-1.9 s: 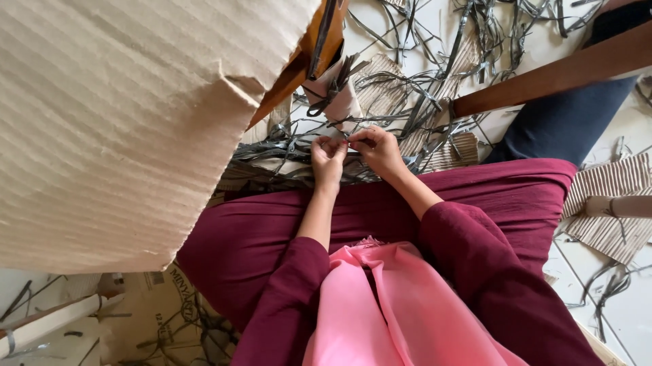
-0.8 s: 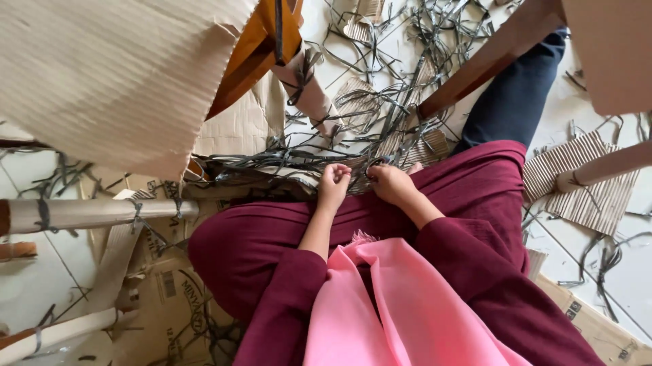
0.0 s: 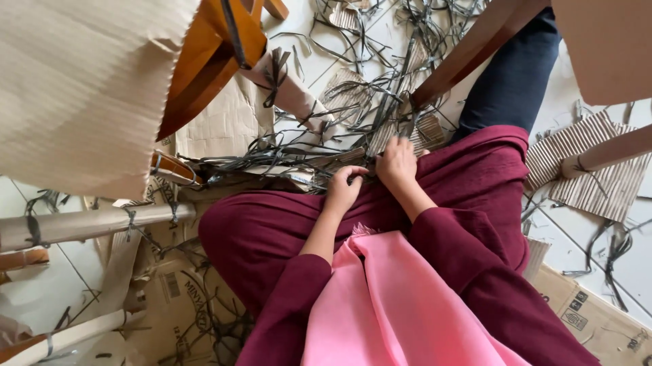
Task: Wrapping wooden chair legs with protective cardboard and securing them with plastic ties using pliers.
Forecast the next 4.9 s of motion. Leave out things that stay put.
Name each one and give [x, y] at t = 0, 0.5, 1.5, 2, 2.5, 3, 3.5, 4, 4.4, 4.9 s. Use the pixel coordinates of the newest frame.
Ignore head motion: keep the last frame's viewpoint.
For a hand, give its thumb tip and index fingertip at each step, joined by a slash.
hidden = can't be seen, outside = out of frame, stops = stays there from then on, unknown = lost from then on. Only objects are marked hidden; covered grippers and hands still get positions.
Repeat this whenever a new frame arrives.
dark plastic tie strip: [369, 173] [368, 161] [346, 158] [349, 152] [339, 151] [345, 159] [323, 149] [303, 161] stops
left hand: [360, 179]/[367, 171] [355, 168]/[364, 161] [344, 162]/[345, 148] [343, 155]/[345, 152] [328, 153]/[323, 155] [329, 163]/[331, 161] [284, 153]/[281, 155] [253, 151]/[258, 146] [253, 156]/[235, 151] [283, 159]/[279, 156]
right hand: [377, 158]/[391, 146] [378, 149]/[383, 149] [360, 162]/[346, 156] [357, 148]/[349, 143] [354, 143]/[361, 143] [371, 118]/[370, 133] [362, 120]/[360, 121] [341, 169]/[339, 162] [340, 177]/[341, 176] [316, 154]/[332, 167]

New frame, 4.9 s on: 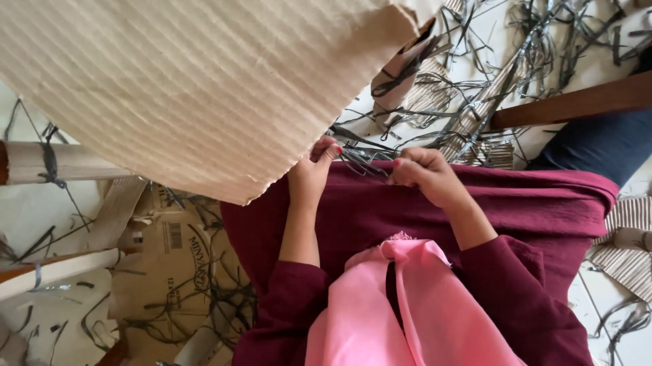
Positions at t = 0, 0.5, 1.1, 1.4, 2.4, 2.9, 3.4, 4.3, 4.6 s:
wooden chair with cardboard-covered seat: [219, 76] [219, 76] [219, 76] [219, 76] [244, 6] [258, 3] [282, 13] outside outside
folded corrugated cardboard sleeve: [307, 151] [307, 151] [307, 151] [307, 151] [310, 147] [335, 155] [368, 162] [286, 186] [274, 193]
dark plastic tie strip: [364, 163] [340, 188] [306, 163] [310, 140] [332, 151] [294, 148] [279, 160] [246, 187] [244, 190]
left hand: [340, 147]/[334, 142] [327, 177]/[314, 166] [251, 197]/[258, 194] [240, 208]/[247, 210] [210, 75]/[170, 73] [191, 85]/[171, 84] [206, 87]/[156, 77] [233, 203]/[237, 206] [216, 208]/[223, 211]
right hand: [394, 163]/[405, 182] [335, 171]/[347, 161] [319, 180]/[317, 170] [302, 141]/[295, 122] [328, 150]/[326, 144] [372, 149]/[347, 149] [406, 147]/[411, 157] [302, 182]/[303, 160] [293, 186]/[292, 156]

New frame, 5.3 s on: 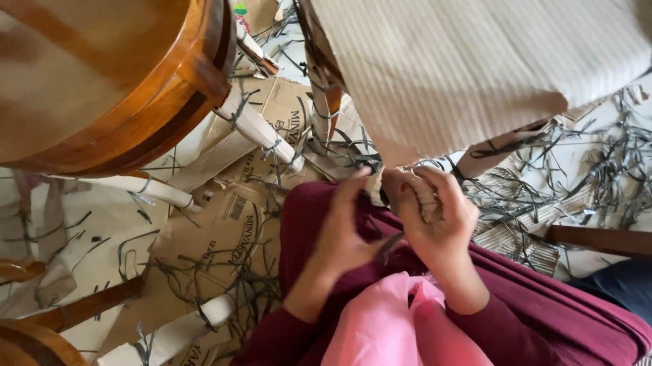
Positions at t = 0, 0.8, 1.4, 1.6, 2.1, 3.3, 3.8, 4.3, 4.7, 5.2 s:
wooden chair with cardboard-covered seat: [464, 61] [464, 61] [464, 61] [439, 11] outside [373, 27] [373, 27] [359, 30] [427, 45] [435, 52]
folded corrugated cardboard sleeve: [411, 193] [510, 240] [496, 165] [506, 148] [433, 158] [409, 251] [417, 189] [389, 202] [380, 205] [363, 176]
dark plastic tie strip: [390, 244] [446, 254] [450, 157] [460, 154] [399, 203] [448, 239] [458, 190] [440, 197] hidden hidden
left hand: [407, 240]/[368, 173] [466, 230]/[475, 218] [487, 181]/[465, 138] [498, 156]/[468, 123] [435, 145]/[425, 121] [427, 241]/[419, 223] [449, 240]/[419, 198] [379, 196]/[341, 180] [376, 188]/[338, 182] [342, 144]/[305, 132]
right hand: [411, 190]/[414, 174] [459, 225]/[461, 201] [457, 173]/[480, 174] [467, 168]/[479, 185] [414, 185]/[418, 190] [431, 254]/[427, 222] [479, 111]/[497, 102] [481, 90]/[490, 84] [525, 151]/[539, 139] [482, 172]/[515, 177]

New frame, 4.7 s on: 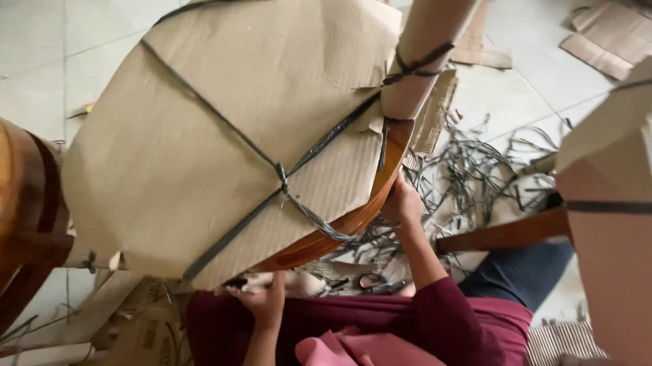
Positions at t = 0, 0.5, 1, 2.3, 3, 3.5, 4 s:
wooden chair with cardboard-covered seat: [244, 153] [256, 150] [250, 178] stops
folded corrugated cardboard sleeve: [277, 283] [260, 257] [321, 331] [380, 233] stops
dark plastic tie strip: hidden hidden hidden [367, 237] [376, 251] [402, 273] [413, 243]
left hand: [274, 265]/[235, 273] [232, 235]/[192, 236] [336, 297]/[306, 306] [364, 238]/[361, 233] [378, 262]/[375, 247] [389, 272]/[391, 270] [354, 251]/[360, 245]
right hand: [384, 191]/[391, 177] [359, 218]/[386, 213] [364, 271]/[377, 241] [388, 230]/[399, 217] [395, 248]/[401, 240] [417, 278]/[414, 276] [478, 228]/[481, 225]

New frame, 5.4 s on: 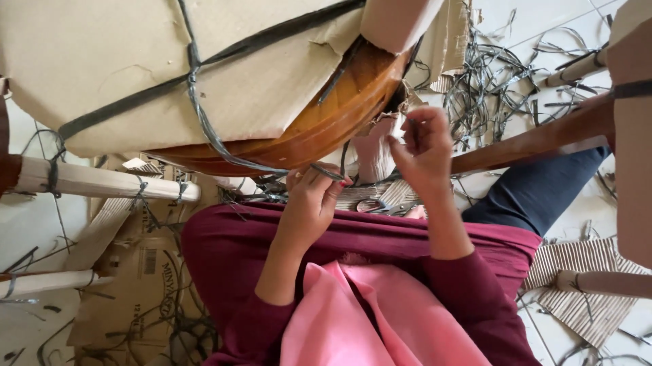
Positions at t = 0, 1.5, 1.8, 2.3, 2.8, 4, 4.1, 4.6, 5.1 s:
folded corrugated cardboard sleeve: [374, 148] [376, 142] [375, 147] [387, 152] [389, 140] [377, 125] stops
dark plastic tie strip: [336, 175] [373, 167] [395, 159] [417, 137] [407, 149] [392, 150] [392, 149] [386, 145] [381, 150]
left hand: [342, 182]/[346, 182] [382, 219]/[389, 218] [402, 195]/[410, 190] [393, 139]/[397, 131] [394, 143]/[406, 137] [387, 161]/[397, 164] [385, 161]/[395, 165] [383, 157]/[389, 159] [388, 168]/[384, 171]
right hand: [391, 139]/[409, 119] [361, 126]/[375, 141] [382, 131]/[378, 140] [409, 141]/[427, 137] [395, 167]/[399, 163] [389, 145]/[386, 130] [394, 146]/[389, 131] [391, 149]/[400, 132] [389, 145]/[393, 134]

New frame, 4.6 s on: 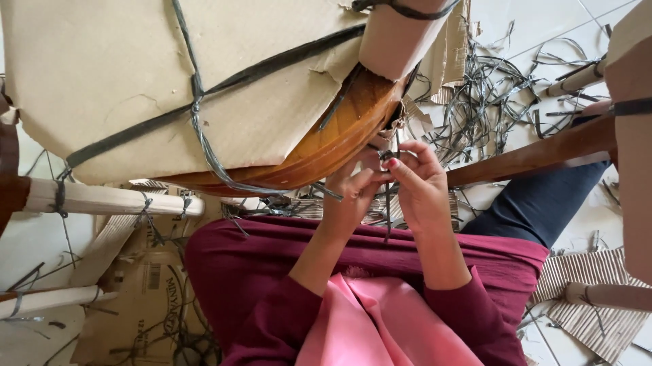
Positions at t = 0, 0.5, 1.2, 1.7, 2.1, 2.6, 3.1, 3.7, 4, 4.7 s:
dark plastic tie strip: [389, 160] [384, 164] [380, 160] [383, 160] [386, 165] [380, 164] [386, 153] [376, 162] [399, 159] [379, 153]
left hand: [386, 172]/[392, 174] [391, 181]/[387, 184] [377, 167]/[375, 165] [378, 168]/[375, 162] [374, 160]/[371, 154] [365, 156]/[354, 144] [348, 159]/[335, 146] [381, 151]/[380, 150] [388, 154]/[391, 148] [384, 155]/[372, 150]
right hand: [393, 163]/[402, 146] [391, 159]/[395, 148] [401, 165]/[401, 171] [395, 168]/[414, 163] [402, 185]/[401, 178] [397, 193]/[393, 205] [383, 155]/[396, 162] [389, 150]/[400, 163] [408, 185]/[409, 195] [387, 153]/[386, 156]

